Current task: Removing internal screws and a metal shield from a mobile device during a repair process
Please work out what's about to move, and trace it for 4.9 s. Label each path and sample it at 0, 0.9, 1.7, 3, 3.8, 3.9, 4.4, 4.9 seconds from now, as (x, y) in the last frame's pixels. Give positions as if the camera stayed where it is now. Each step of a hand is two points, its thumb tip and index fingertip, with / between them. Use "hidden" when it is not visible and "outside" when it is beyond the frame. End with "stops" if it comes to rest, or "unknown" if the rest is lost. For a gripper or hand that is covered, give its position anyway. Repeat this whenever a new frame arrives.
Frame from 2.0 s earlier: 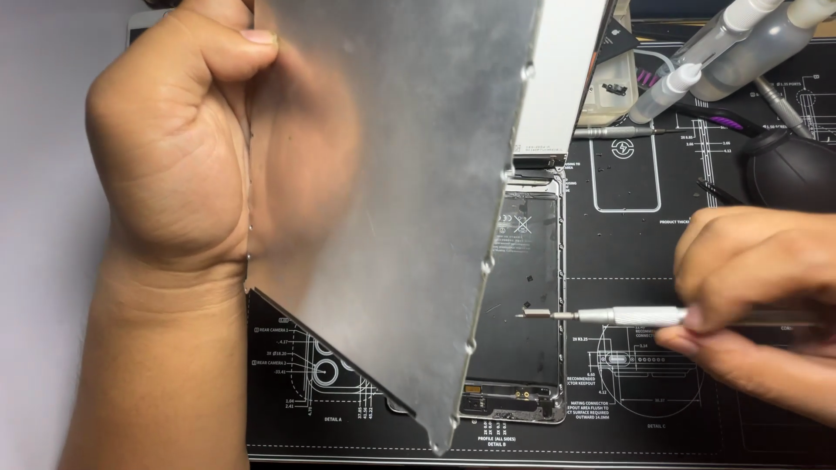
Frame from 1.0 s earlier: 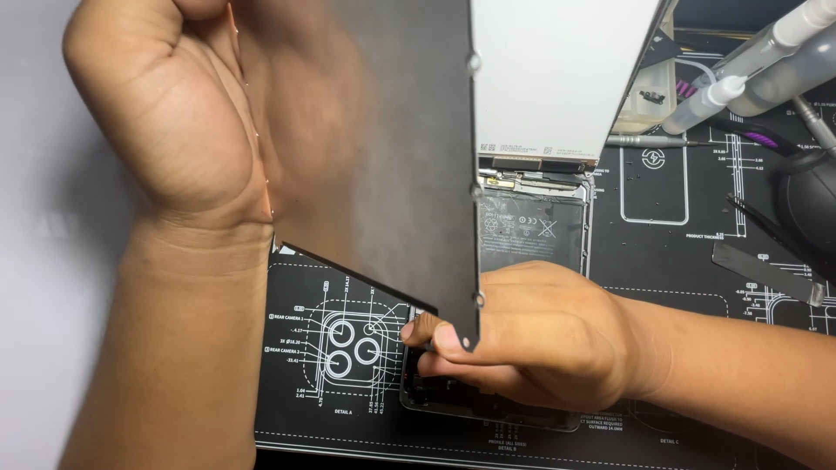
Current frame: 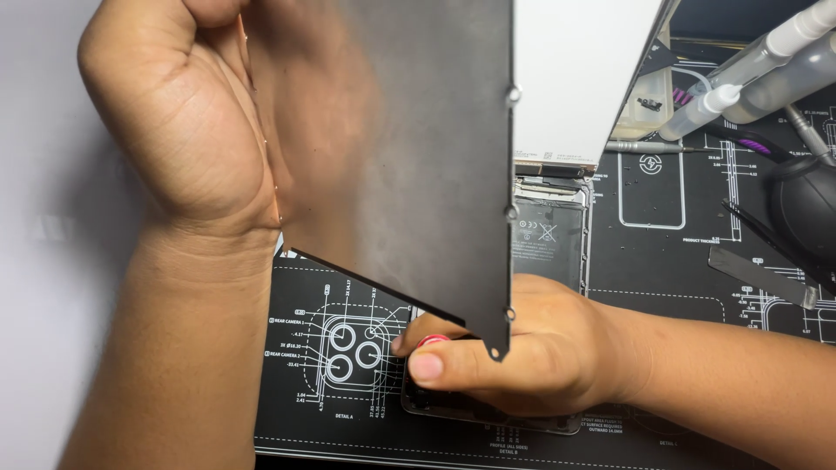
right hand: (433, 371)/(407, 349) (469, 369)/(430, 350) (458, 362)/(441, 342) (437, 345)/(433, 333) (419, 362)/(469, 365) (414, 356)/(484, 362) (416, 353)/(473, 336) (425, 361)/(455, 352)

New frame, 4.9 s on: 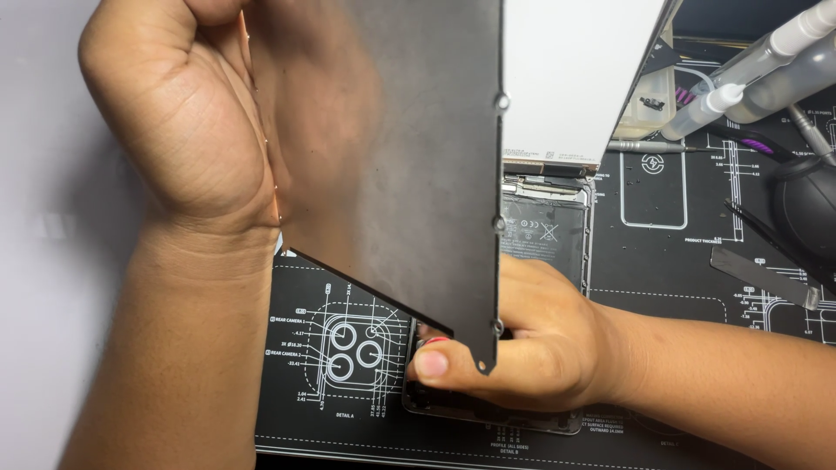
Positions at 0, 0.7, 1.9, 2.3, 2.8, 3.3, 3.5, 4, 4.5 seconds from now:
silver screwdriver with red cap: (432, 341) (426, 335) (432, 404) (422, 401) (420, 393) (422, 385) (426, 370) (431, 365) hidden
left hand: (235, 9)/(160, 52) (235, 9)/(159, 53) outside/(160, 53) outside/(157, 54) (236, 12)/(157, 60) outside/(152, 51) outside/(150, 53) outside/(155, 50) (231, 5)/(149, 58)
right hand: (426, 360)/(456, 352) (432, 355)/(440, 356) (424, 428)/(436, 404) (427, 427)/(410, 436) (425, 412)/(417, 422) (416, 427)/(401, 384) (411, 400)/(494, 358) (426, 392)/(466, 375) (460, 392)/(424, 367)

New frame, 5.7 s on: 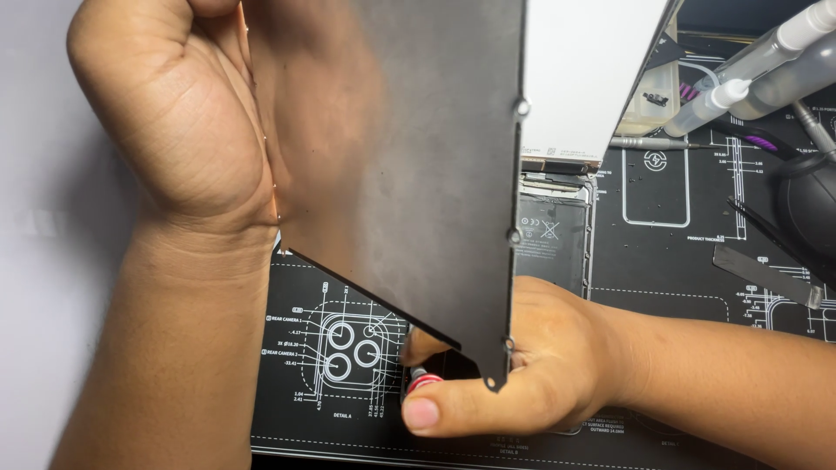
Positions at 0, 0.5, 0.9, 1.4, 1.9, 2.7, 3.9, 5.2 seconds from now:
silver metal shield plate: (388, 144) (378, 141) (373, 142) (380, 141) (376, 143) (375, 144) (501, 270) (503, 296)
silver screwdriver with red cap: (419, 376) (426, 379) (421, 382) (428, 384) (432, 391) (429, 405) hidden (657, 343)
left hand: outside/(152, 42) outside/(148, 48) outside/(145, 49) (228, 2)/(148, 46) outside/(148, 36) outside/(178, 31) (440, 198)/(451, 134) (458, 258)/(447, 178)
right hand: (409, 408)/(446, 385) (433, 405)/(437, 378) (421, 418)/(458, 378) (435, 417)/(434, 398) (438, 425)/(436, 392) (435, 417)/(425, 444) (789, 287)/(799, 299) (599, 328)/(574, 279)

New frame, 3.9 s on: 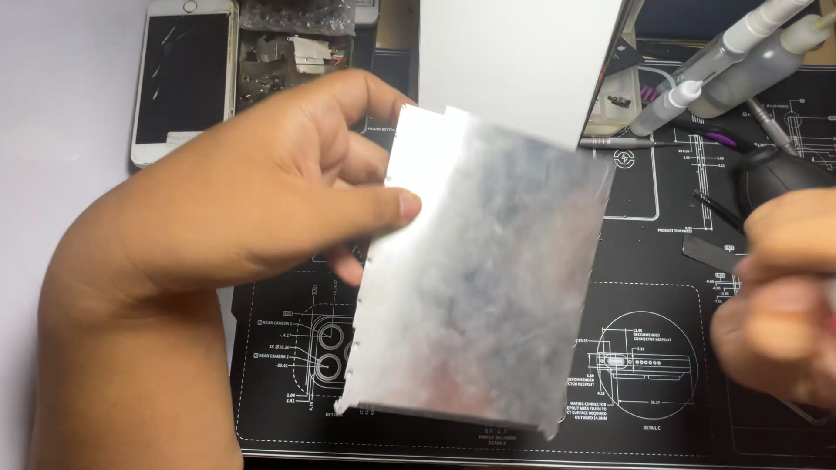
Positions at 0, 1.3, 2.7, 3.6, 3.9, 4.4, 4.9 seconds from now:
silver metal shield plate: (475, 268) (483, 294) stops
left hand: (414, 201)/(424, 142) (438, 259)/(426, 185) (428, 262)/(427, 187) (400, 240)/(390, 247) (407, 247)/(396, 253) (407, 243)/(401, 210) (426, 261)/(404, 200)
right hand: (749, 274)/(758, 285) (574, 321)/(549, 276) (573, 317)/(551, 275) (571, 318)/(558, 276) (571, 314)/(557, 275) (563, 320)/(555, 274) (561, 336)/(557, 273)

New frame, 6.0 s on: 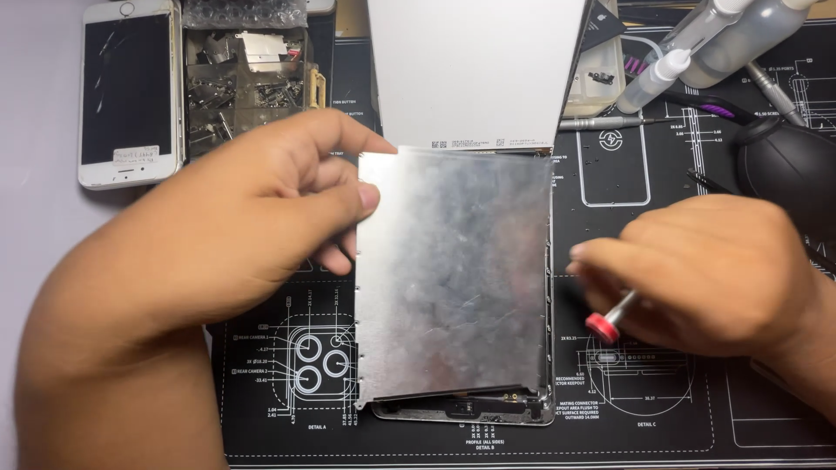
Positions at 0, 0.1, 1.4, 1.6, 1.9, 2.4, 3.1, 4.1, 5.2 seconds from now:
silver metal shield plate: (453, 274) (476, 279) (472, 297) (475, 294) (469, 298) (467, 298) (464, 297) stops
silver screwdriver with red cap: (623, 305) (640, 307) (612, 342) (613, 338) (605, 341) (603, 345) (595, 343) (600, 346) (794, 226)
left hand: (373, 191)/(394, 183) (372, 185)/(393, 173) (403, 213)/(404, 199) (401, 212)/(403, 197) (406, 219)/(402, 195) (372, 228)/(360, 216) (391, 240)/(367, 225) (372, 238)/(368, 229) (385, 224)/(354, 240)
right hand: (584, 288)/(585, 255) (598, 280)/(600, 252) (595, 278)/(539, 269) (594, 271)/(540, 263) (589, 278)/(534, 270) (591, 280)/(533, 272) (584, 281)/(526, 275) (590, 309)/(542, 289) (819, 206)/(799, 185)

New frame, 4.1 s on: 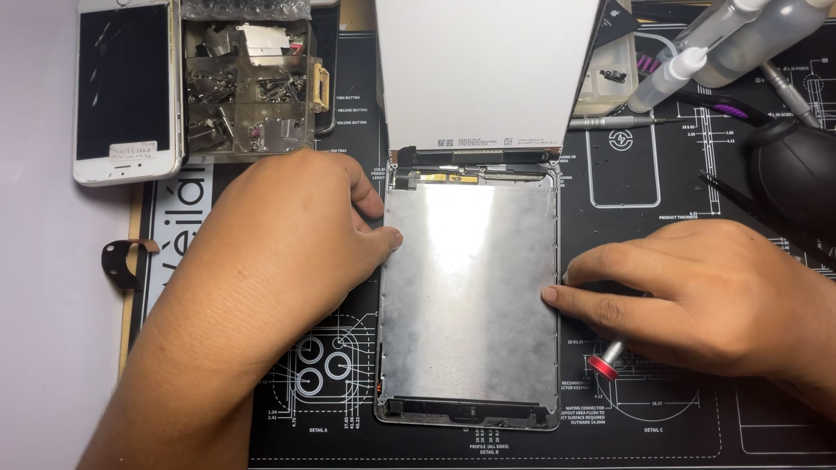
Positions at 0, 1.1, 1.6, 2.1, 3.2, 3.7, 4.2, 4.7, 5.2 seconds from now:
silver metal shield plate: (469, 296) (477, 321) stops
silver screwdriver with red cap: (614, 350) (815, 230) (758, 177) (721, 226) (739, 218) (776, 250) (696, 272) (656, 274) (663, 277)
left hand: (380, 236)/(375, 227) (394, 222)/(361, 238) (332, 216)/(324, 233) (312, 292)/(308, 298) (369, 255)/(332, 297) (551, 278)/(551, 271) (535, 301)/(534, 283) (528, 303)/(528, 289) (516, 300)/(520, 277)
right hand: (604, 312)/(553, 290) outside/(821, 187) (768, 170)/(724, 164) (668, 238)/(812, 182) (691, 231)/outside (744, 249)/(719, 231) (648, 293)/outside (624, 297)/(616, 251) (694, 281)/(618, 262)

